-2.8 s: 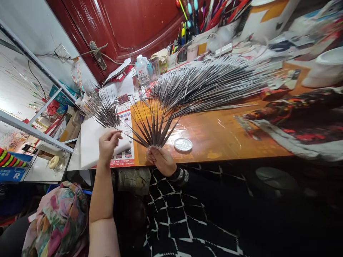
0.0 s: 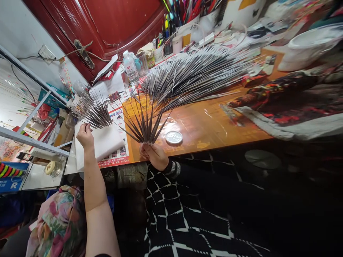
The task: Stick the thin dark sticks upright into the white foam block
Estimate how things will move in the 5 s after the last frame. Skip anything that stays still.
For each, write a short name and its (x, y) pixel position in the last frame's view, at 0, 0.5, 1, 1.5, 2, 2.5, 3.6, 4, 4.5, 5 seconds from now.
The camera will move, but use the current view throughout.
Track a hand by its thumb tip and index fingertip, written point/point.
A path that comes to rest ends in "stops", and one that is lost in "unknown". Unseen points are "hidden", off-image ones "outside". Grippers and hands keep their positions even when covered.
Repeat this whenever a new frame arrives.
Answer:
thin dark stick: hidden hidden (125, 132) (101, 110) hidden hidden hidden hidden hidden hidden
thin dark stick: hidden hidden hidden hidden hidden (128, 127) (99, 116) hidden hidden hidden
thin dark stick: hidden hidden hidden hidden hidden hidden hidden (131, 126) (123, 131) (94, 115)
left hand: (88, 124)/(90, 125) (91, 127)/(93, 128) (127, 135)/(128, 136) (107, 114)/(108, 117) (111, 118)/(112, 121) (130, 128)/(128, 131) (107, 120)/(108, 121) (136, 135)/(136, 133) (124, 132)/(123, 132) (101, 118)/(103, 119)

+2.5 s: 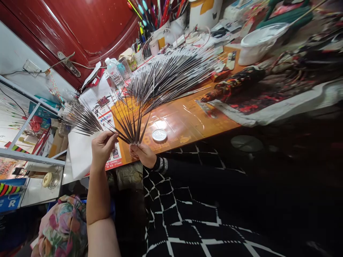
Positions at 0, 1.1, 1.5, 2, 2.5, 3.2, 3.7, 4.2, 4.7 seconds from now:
bunch of thin dark sticks: (132, 128) (134, 128) (133, 131) (132, 132) (132, 131) (132, 132) (132, 136) stops
thin dark stick: (114, 133) (88, 124) hidden hidden hidden hidden hidden hidden hidden
thin dark stick: hidden hidden (117, 132) (109, 138) (83, 124) hidden hidden hidden hidden
thin dark stick: hidden hidden hidden hidden hidden hidden (113, 139) (82, 128) (85, 129)
left hand: (115, 134)/(115, 137) (97, 128)/(97, 128) (122, 140)/(122, 137) (110, 138)/(110, 139) (90, 126)/(92, 127) (103, 131)/(104, 133) (117, 143)/(117, 143) (88, 131)/(90, 131) (93, 133)/(95, 133)

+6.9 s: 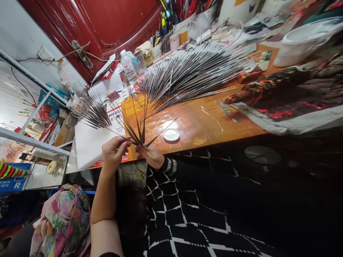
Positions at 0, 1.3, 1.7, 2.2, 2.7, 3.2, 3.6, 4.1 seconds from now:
thin dark stick: (121, 136) (91, 125) hidden hidden hidden hidden hidden hidden
thin dark stick: hidden hidden (116, 139) (86, 125) (89, 125) hidden hidden hidden
thin dark stick: hidden hidden hidden (115, 139) (121, 138) (116, 139) (96, 131) (100, 115)
left hand: (129, 142)/(130, 139) (100, 129)/(101, 131) (122, 140)/(122, 139) (91, 127)/(91, 128) (93, 129)/(95, 129) (124, 143)/(126, 141) (104, 131)/(104, 131) (108, 120)/(109, 121)

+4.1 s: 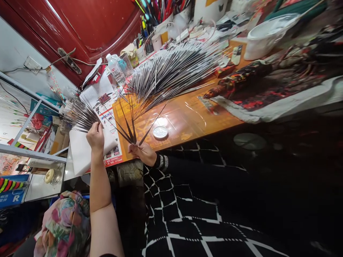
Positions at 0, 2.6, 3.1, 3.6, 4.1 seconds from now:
bunch of thin dark sticks: (132, 132) hidden (128, 135) (128, 138) (127, 139)
thin dark stick: hidden hidden hidden (115, 134) (80, 129)
left hand: (100, 124)/(101, 125) (92, 127)/(93, 128) (97, 130)/(97, 130) (121, 142)/(123, 141) (87, 131)/(88, 131)

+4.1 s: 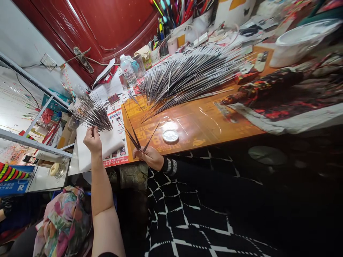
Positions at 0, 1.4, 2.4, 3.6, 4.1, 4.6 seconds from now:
bunch of thin dark sticks: (136, 138) (137, 141) (137, 143) (137, 145) (139, 147) (140, 145)
thin dark stick: hidden hidden (129, 135) (127, 137) (100, 139) (86, 128)
left hand: (96, 127)/(96, 128) (99, 130)/(100, 130) (126, 143)/(128, 140) (112, 136)/(113, 136) (107, 142)/(109, 141) (92, 131)/(94, 131)

